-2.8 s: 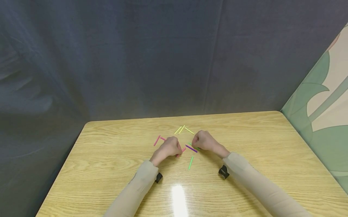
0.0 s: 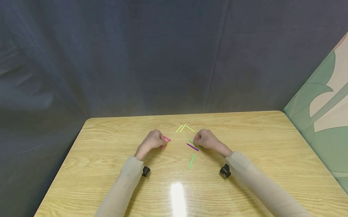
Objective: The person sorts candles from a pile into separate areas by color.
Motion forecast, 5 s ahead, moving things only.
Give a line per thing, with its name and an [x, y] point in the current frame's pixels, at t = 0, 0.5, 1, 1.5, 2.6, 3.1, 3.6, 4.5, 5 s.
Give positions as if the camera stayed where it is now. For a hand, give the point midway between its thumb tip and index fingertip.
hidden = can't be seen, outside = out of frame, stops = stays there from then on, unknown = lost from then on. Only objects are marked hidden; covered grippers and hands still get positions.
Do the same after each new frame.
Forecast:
green candle: [195, 144] [195, 144] [195, 144] [195, 144] [196, 143] [199, 142] [204, 141] [210, 141] [210, 140]
left hand: [167, 146] [162, 146] [161, 145] [161, 145] [170, 140] [183, 142] [190, 148] [191, 147] [192, 145]
right hand: [199, 144] [199, 143] [199, 143] [199, 143] [199, 142] [203, 141] [208, 140] [216, 141] [218, 141]

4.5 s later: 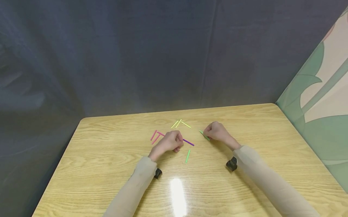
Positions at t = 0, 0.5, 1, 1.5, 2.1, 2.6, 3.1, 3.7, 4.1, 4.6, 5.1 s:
left hand: [186, 143] [187, 141] [188, 140] [191, 137] [190, 140] [190, 141] stops
right hand: [210, 136] [213, 136] [213, 136] [213, 137] [211, 136] [211, 137] [213, 135] [212, 135] [210, 134] [207, 132] [199, 138]

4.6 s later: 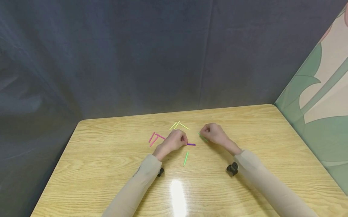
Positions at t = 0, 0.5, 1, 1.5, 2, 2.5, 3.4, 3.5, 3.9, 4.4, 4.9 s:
purple candle: [189, 144] [189, 145] [189, 145] [189, 145] [188, 145] [194, 139] [199, 135] [199, 135] [201, 134] [203, 132] [204, 134]
left hand: [190, 143] [190, 144] [191, 144] [190, 145] [187, 145] [186, 145] [187, 147] [188, 147] [188, 148] [189, 151] [188, 154]
right hand: [205, 134] [197, 140] [195, 144] [195, 144] [197, 145] [202, 140] [207, 136] [207, 135] [209, 135] [211, 134] [212, 135]

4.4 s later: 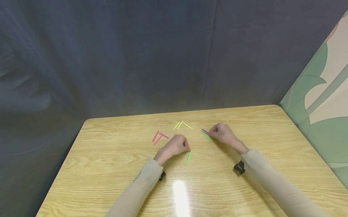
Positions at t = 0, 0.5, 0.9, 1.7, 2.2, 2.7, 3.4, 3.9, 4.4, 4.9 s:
green candle: [189, 157] [189, 157] [189, 157] [189, 157] [190, 156] [190, 154] [194, 151] stops
left hand: [193, 150] [192, 153] [192, 157] [192, 161] [192, 160] [189, 156] [191, 151] [194, 151] [193, 151] [190, 151]
right hand: [214, 134] [216, 134] [216, 135] [215, 135] [215, 136] [215, 135] [213, 135] [208, 141] [201, 147] [199, 149]

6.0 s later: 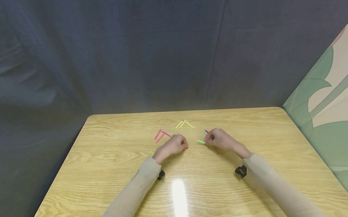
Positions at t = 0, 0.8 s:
green candle: [203, 142] [212, 133]
right hand: [210, 143] [219, 134]

